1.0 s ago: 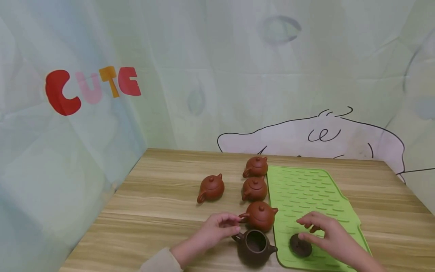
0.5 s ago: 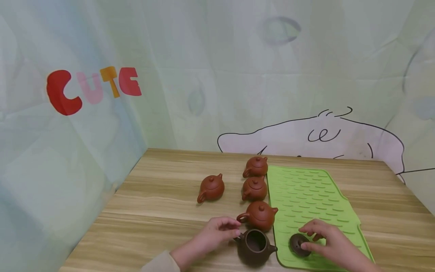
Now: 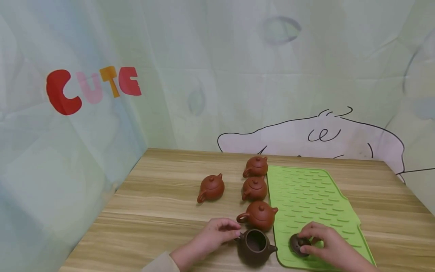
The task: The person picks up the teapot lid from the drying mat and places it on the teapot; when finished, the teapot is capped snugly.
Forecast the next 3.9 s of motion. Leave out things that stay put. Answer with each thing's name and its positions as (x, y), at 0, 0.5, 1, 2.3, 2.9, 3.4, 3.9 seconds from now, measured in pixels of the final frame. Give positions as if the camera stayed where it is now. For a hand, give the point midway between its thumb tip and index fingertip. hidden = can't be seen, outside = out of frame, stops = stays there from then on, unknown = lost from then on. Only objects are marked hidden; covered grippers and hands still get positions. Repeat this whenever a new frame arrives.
dark brown teapot lid: (300, 246) (300, 246) (300, 245) (273, 232) (258, 239) stops
right hand: (288, 241) (288, 242) (288, 241) (262, 230) (248, 238) (245, 240) (244, 240)

